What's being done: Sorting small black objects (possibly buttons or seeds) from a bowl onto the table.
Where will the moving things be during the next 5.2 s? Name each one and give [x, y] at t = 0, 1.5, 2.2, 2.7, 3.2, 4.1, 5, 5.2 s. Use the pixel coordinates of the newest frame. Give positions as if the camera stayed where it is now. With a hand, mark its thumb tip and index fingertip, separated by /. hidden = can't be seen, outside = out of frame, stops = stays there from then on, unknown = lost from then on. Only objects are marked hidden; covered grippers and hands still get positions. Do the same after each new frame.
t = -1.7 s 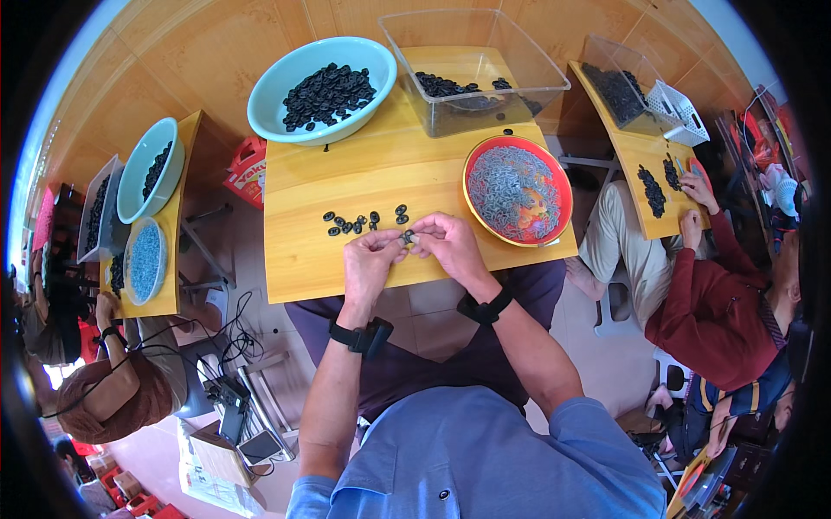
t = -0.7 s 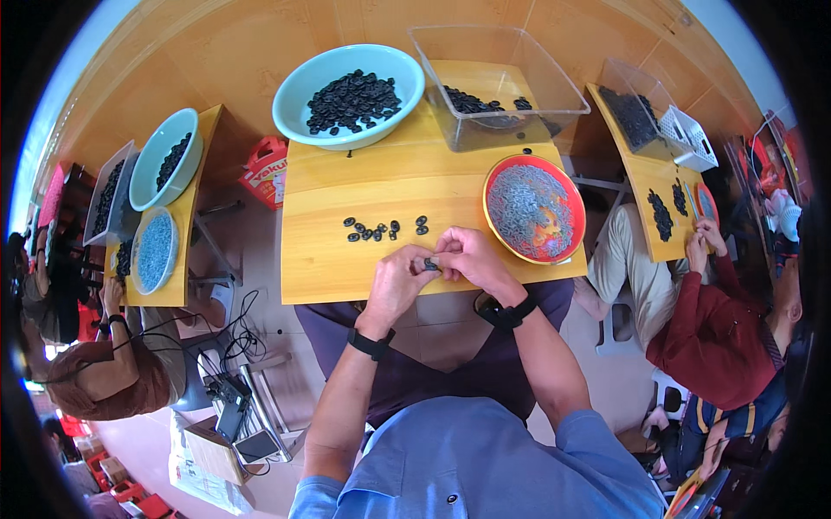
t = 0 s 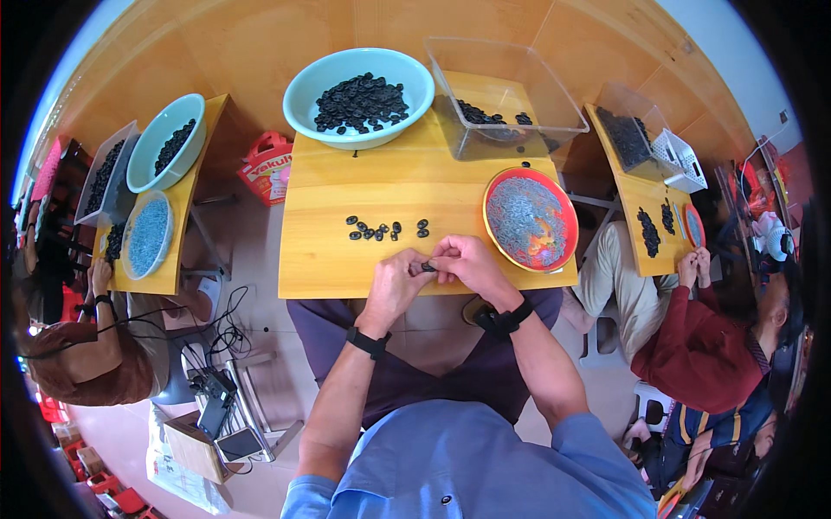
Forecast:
black oval cord lock: [427, 267] [443, 261] hidden hidden hidden hidden hidden hidden
small black plunger piece: [393, 236] [393, 236] [401, 241] [406, 245] [407, 252] stops
left hand: [433, 274]/[425, 262] [421, 261]/[418, 243] [421, 275]/[423, 272] [395, 246]/[396, 237] [397, 253]/[399, 247] stops
right hand: [433, 262]/[435, 260] [447, 245]/[442, 244] [407, 238]/[403, 234] [414, 248]/[416, 246] [463, 245]/[461, 243] [538, 246]/[539, 247] stops

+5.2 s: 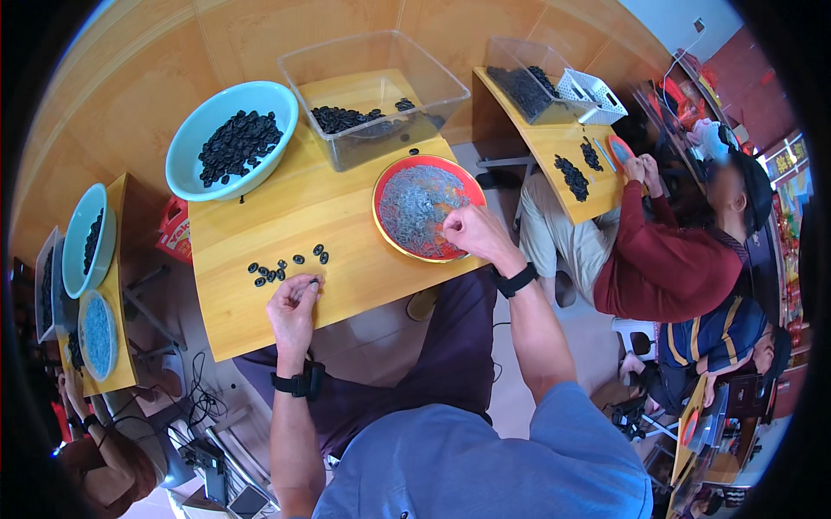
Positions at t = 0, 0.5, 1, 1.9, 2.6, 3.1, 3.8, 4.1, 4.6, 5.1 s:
right hand: [454, 230]/[452, 230] [450, 222]/[446, 221] [447, 222]/[445, 224] [454, 217]/[452, 216] [372, 258]/[369, 249] [333, 271]/[332, 263] [333, 275]/[332, 268] [335, 275]/[334, 272] [333, 274]/[330, 268] [352, 259]/[346, 255]

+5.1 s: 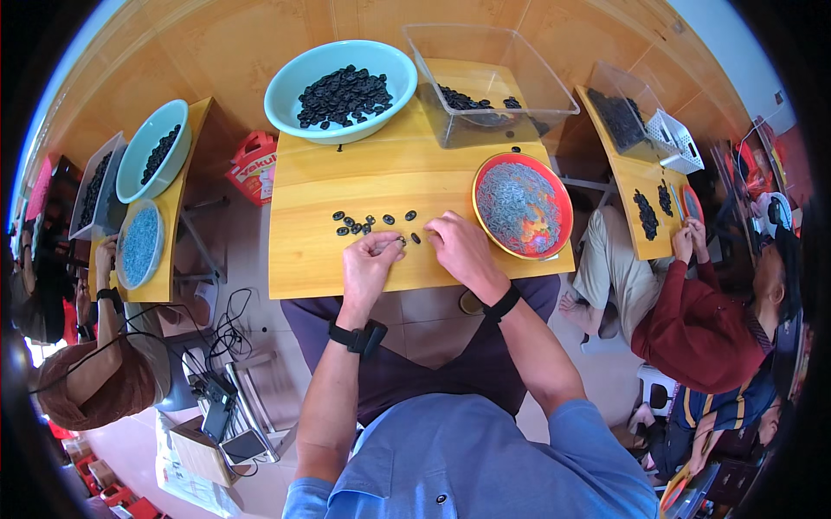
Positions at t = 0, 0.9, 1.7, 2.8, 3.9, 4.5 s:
black oval cord lock: [415, 239] [412, 246] [417, 236] [409, 239] [412, 256] [424, 251]
left hand: [398, 242]/[397, 237] [396, 240]/[396, 234] [398, 240]/[397, 236] [400, 241]/[398, 238] [421, 261]/[408, 253] [419, 263]/[415, 245]
right hand: [436, 234]/[430, 229] [412, 252]/[419, 244] [421, 240]/[414, 230] [415, 237]/[411, 236] [413, 249]/[418, 244] [429, 244]/[428, 240]

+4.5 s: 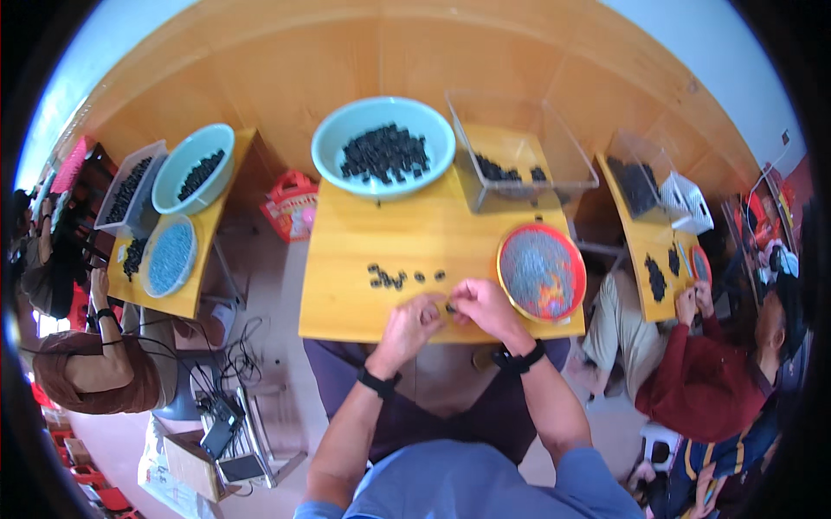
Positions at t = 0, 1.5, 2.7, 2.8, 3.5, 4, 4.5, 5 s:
left hand: [442, 318]/[440, 301] [410, 294]/[406, 289] [415, 298]/[413, 292] [415, 299]/[413, 291] [413, 298]/[412, 291] [420, 301]/[418, 293] stops
right hand: [453, 302]/[452, 298] [423, 285]/[417, 281] [548, 292]/[545, 292] [549, 291]/[546, 291] [546, 291]/[546, 292] [449, 298]/[447, 294] [437, 298]/[436, 295] [437, 299]/[436, 298]

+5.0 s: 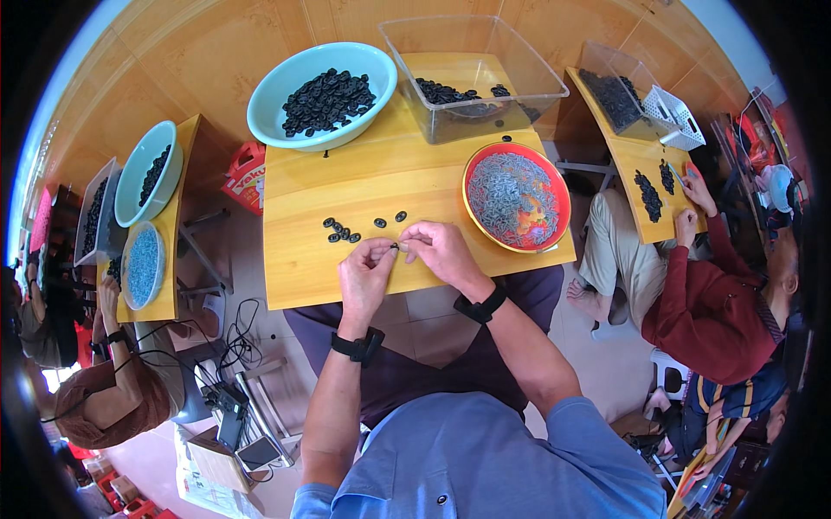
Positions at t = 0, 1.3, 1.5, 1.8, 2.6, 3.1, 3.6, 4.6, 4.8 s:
black oval cord lock: [400, 217] [407, 230] [408, 239] [408, 243] [400, 252] [402, 244] [410, 239] [405, 243] [404, 245]
right hand: [405, 243]/[405, 243] [416, 233]/[410, 223] [419, 241]/[413, 230] [418, 245]/[414, 233] [405, 254]/[408, 246] [410, 247]/[409, 242] [416, 240]/[413, 233] [414, 241]/[410, 238] [413, 242]/[409, 240]

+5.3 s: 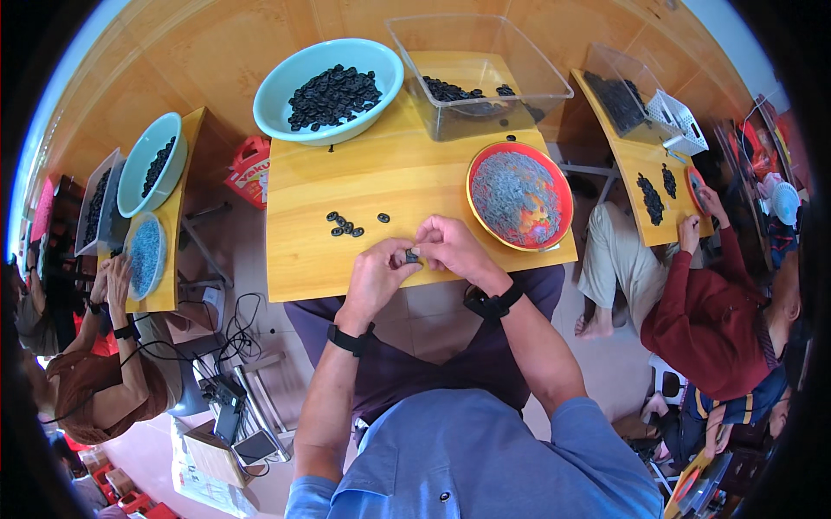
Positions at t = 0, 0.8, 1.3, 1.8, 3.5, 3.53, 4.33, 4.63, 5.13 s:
black oval cord lock: [412, 257] [413, 259] [412, 255] [411, 261] [420, 242] [421, 241] hidden hidden hidden
clear plastic bin: [475, 79] [475, 79] [475, 79] [475, 79] [475, 79] [475, 79] [475, 79] [480, 73] [484, 64]
left hand: [417, 265]/[409, 248] [421, 265]/[409, 258] [417, 264]/[409, 248] [419, 269]/[407, 257] [420, 256]/[412, 242] [422, 255]/[414, 240] [418, 252]/[413, 248] [412, 230]/[406, 226] [444, 124]/[443, 104]
right hand: [417, 250]/[419, 240] [417, 255]/[420, 251] [417, 250]/[418, 248] [417, 255]/[418, 252] [422, 240]/[422, 233] [425, 237]/[425, 230] [472, 66]/[473, 56] [517, 111]/[511, 101] [516, 125]/[521, 129]

